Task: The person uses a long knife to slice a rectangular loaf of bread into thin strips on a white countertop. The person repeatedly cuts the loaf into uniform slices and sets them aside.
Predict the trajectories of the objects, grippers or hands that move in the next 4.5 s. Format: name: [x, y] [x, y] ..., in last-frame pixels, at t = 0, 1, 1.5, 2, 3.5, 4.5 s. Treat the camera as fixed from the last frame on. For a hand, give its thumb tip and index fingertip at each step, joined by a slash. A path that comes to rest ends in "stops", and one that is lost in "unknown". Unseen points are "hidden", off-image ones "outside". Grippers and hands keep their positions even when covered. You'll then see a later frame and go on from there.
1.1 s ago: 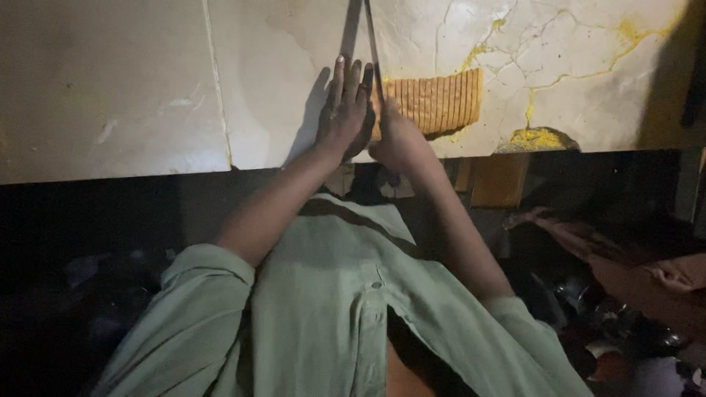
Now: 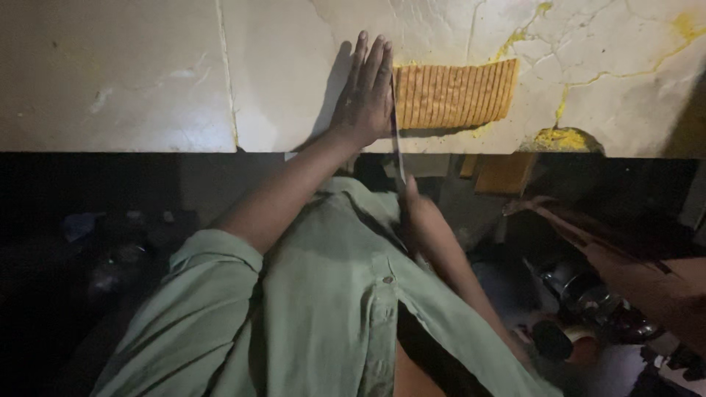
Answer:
long knife: [398, 154] [390, 69] [394, 152] [404, 86] [367, 97] [512, 73]
left hand: [386, 87]/[387, 48] [379, 82]/[381, 38] [379, 86]/[378, 40] [354, 78]/[350, 40] [354, 80]/[343, 42] [363, 66]/[359, 5]
right hand: [391, 216]/[406, 185] [386, 147]/[401, 108] [398, 182]/[391, 208] [380, 147]/[406, 112] [356, 167]/[374, 139] [490, 134]/[505, 115]

